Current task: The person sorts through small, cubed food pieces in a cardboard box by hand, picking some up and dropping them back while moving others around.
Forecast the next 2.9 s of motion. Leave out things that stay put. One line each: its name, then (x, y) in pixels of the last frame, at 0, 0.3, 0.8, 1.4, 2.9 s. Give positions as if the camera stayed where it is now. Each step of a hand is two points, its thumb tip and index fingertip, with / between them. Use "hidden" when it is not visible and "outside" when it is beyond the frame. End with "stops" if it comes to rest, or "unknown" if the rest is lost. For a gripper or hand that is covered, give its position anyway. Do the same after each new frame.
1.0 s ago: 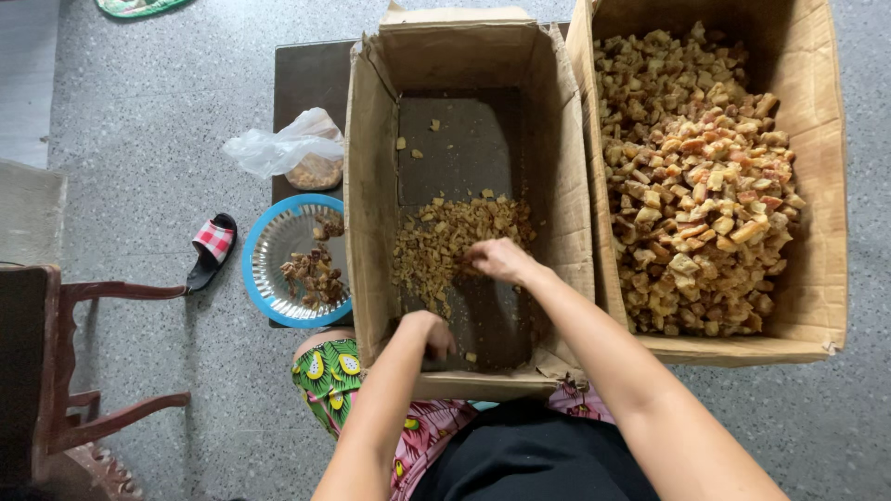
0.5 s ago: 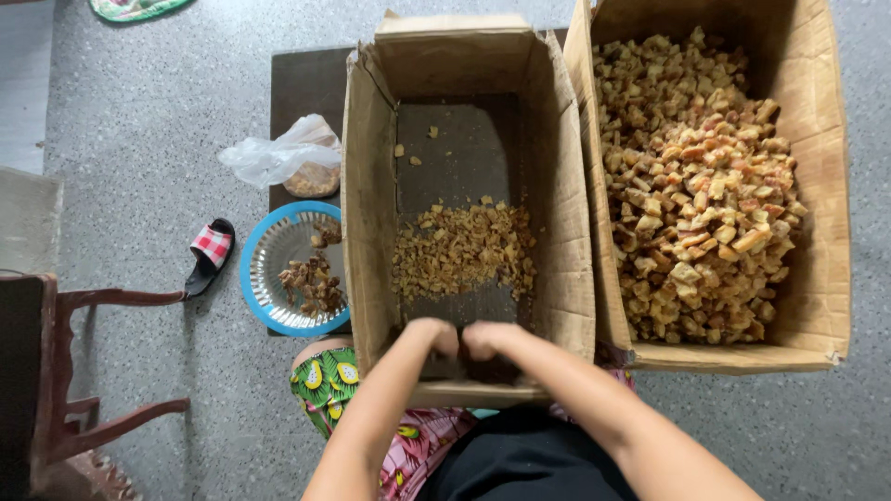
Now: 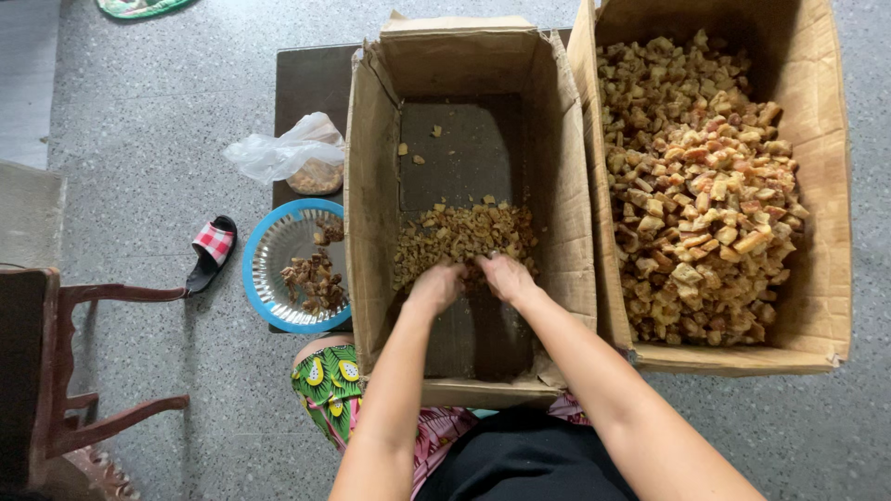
left hand: (460, 285)/(464, 274) (461, 291)/(466, 277) (437, 262)/(441, 253) (440, 249)/(461, 252) (445, 254)/(449, 250)
right hand: (492, 271)/(481, 260) (497, 292)/(494, 280) (497, 279)/(495, 270) (492, 249)/(484, 239) (530, 227)/(522, 220)

